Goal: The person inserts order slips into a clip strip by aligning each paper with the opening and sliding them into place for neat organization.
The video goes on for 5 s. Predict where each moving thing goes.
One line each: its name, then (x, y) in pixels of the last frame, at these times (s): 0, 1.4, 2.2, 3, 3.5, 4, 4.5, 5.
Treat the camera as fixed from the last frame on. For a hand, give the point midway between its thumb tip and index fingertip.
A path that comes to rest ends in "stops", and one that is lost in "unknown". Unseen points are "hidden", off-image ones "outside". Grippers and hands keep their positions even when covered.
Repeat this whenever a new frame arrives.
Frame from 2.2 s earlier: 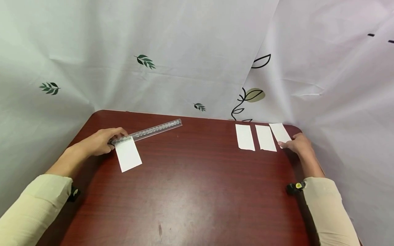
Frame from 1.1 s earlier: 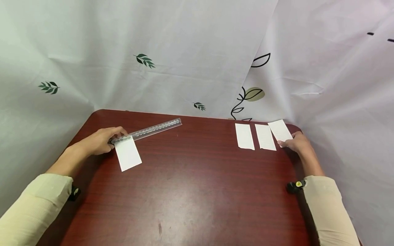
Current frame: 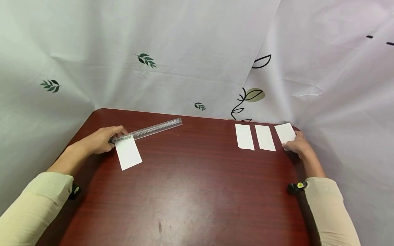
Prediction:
right hand: (292, 139) (301, 140) (302, 141) (301, 142) (300, 139) (297, 135) (294, 134) (291, 133)

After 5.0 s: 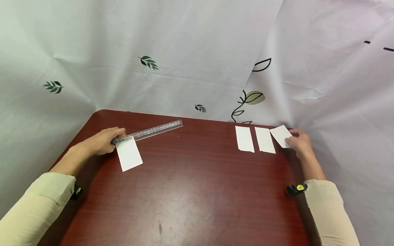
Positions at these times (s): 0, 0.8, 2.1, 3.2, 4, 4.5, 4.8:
white paper order slip: (283, 136) (278, 135) (275, 133) (271, 133) (267, 132) (265, 132) (263, 132)
right hand: (290, 135) (285, 134) (282, 133) (277, 131) (274, 131) (271, 131) (270, 131)

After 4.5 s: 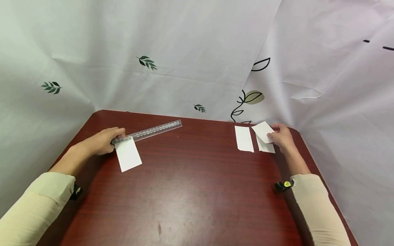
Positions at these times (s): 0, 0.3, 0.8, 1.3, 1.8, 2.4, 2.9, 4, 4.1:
white paper order slip: (264, 132) (263, 132) (262, 132) (261, 132) (261, 131) (259, 129) (256, 128) stops
right hand: (271, 131) (269, 131) (268, 131) (266, 131) (268, 130) (265, 128) (262, 127) (258, 127) (258, 127)

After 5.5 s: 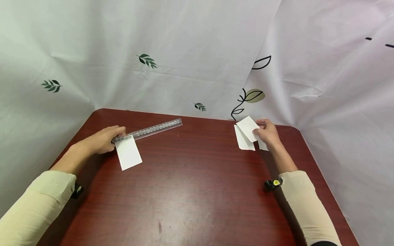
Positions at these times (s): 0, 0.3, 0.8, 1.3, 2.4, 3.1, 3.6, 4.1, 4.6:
white paper order slip: (249, 128) (249, 127) (248, 129) (246, 129) (243, 128) (240, 129) (239, 129) stops
right hand: (255, 127) (254, 126) (254, 126) (252, 126) (248, 126) (245, 127) (244, 128) stops

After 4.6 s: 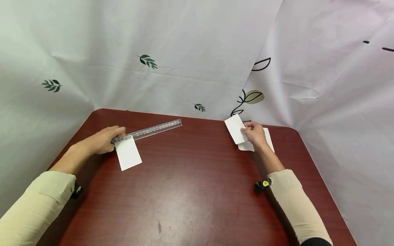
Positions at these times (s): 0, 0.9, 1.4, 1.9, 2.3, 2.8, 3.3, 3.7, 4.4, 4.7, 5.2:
white paper order slip: (236, 129) (232, 131) (229, 131) (225, 133) (221, 133) (215, 133) (211, 133) (210, 133) (208, 133) (206, 133) (200, 134)
right hand: (241, 128) (236, 128) (233, 128) (229, 129) (224, 129) (219, 129) (214, 129) (213, 129) (210, 129) (208, 130) (203, 130)

